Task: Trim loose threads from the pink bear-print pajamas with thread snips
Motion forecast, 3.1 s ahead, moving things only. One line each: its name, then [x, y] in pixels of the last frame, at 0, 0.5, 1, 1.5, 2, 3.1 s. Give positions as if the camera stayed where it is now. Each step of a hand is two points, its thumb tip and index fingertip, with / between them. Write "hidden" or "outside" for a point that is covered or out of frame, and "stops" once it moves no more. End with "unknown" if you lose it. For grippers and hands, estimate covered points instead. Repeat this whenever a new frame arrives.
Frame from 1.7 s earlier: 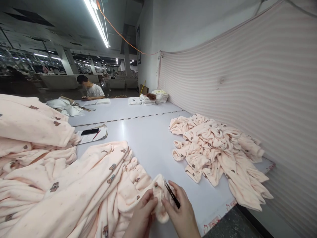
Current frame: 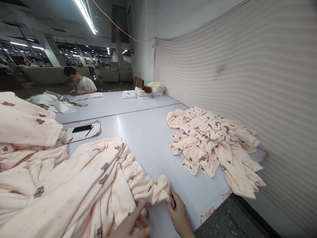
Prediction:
black thread snips: [172, 199] [179, 188] [167, 199] [164, 202] [163, 205] [169, 202]
left hand: [151, 224]/[152, 201] [153, 224]/[155, 212] [144, 206]/[151, 197] [142, 211]/[150, 212] [140, 212]/[147, 213] [148, 201]/[152, 197]
right hand: [168, 201]/[165, 198] [171, 188]/[172, 176] [169, 201]/[164, 196] [163, 206]/[161, 192] [160, 205]/[156, 201] [164, 203]/[161, 196]

